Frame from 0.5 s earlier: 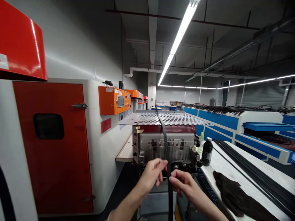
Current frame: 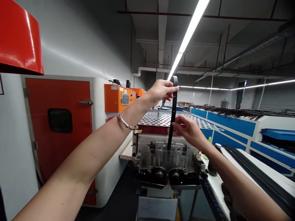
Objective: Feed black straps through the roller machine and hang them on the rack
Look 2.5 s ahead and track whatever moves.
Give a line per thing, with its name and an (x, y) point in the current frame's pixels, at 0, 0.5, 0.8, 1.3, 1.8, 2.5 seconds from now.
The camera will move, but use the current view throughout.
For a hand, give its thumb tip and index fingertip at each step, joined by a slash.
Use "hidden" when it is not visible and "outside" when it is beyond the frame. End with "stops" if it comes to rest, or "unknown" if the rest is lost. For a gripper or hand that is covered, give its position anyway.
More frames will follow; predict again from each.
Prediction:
black strap: (175, 95) (171, 112) (173, 112) (174, 121) (169, 129) (172, 135)
left hand: (180, 89)/(175, 91) (176, 112)/(173, 114) (176, 114)/(173, 116) (176, 130)/(171, 134) (157, 206)/(163, 199) outside
right hand: (173, 124)/(175, 126) (167, 135)/(170, 138) (170, 136)/(173, 139) (180, 155)/(181, 155) (172, 198)/(171, 193) outside

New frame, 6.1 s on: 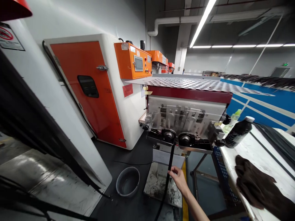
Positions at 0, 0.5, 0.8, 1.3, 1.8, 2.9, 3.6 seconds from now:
black strap: (168, 178) outside hidden hidden hidden hidden hidden
right hand: (168, 170)/(170, 173) outside/(101, 196) unknown

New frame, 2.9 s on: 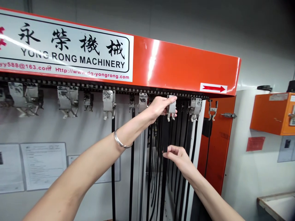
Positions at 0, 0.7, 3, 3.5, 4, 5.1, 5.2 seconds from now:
left hand: (178, 97)/(178, 107) (176, 118)/(170, 115) unknown

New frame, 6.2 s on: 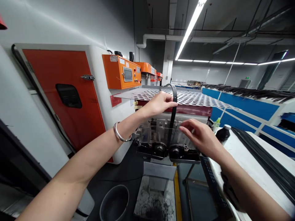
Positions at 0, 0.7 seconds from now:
black strap: (175, 97) (172, 105)
left hand: (178, 104)/(170, 108) (151, 190)/(154, 186)
right hand: (180, 130)/(181, 130) (167, 167)/(167, 164)

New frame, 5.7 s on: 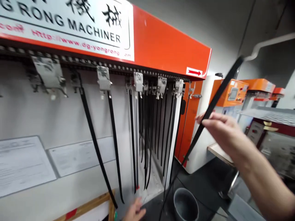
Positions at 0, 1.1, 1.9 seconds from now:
black strap: (196, 138) (160, 131) (162, 130)
left hand: (145, 196)/(144, 187) (167, 78)/(167, 86) (168, 78)/(168, 86)
right hand: (203, 122)/(204, 122) (157, 121)/(160, 123) (158, 120)/(161, 122)

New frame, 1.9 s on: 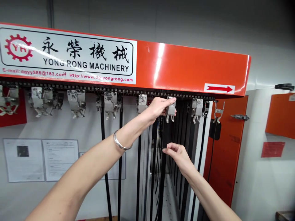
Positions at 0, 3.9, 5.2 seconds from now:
bundle of black straps: hidden (152, 159) (133, 165)
left hand: (177, 98)/(178, 107) (161, 121)/(164, 121) (140, 146)/(142, 154)

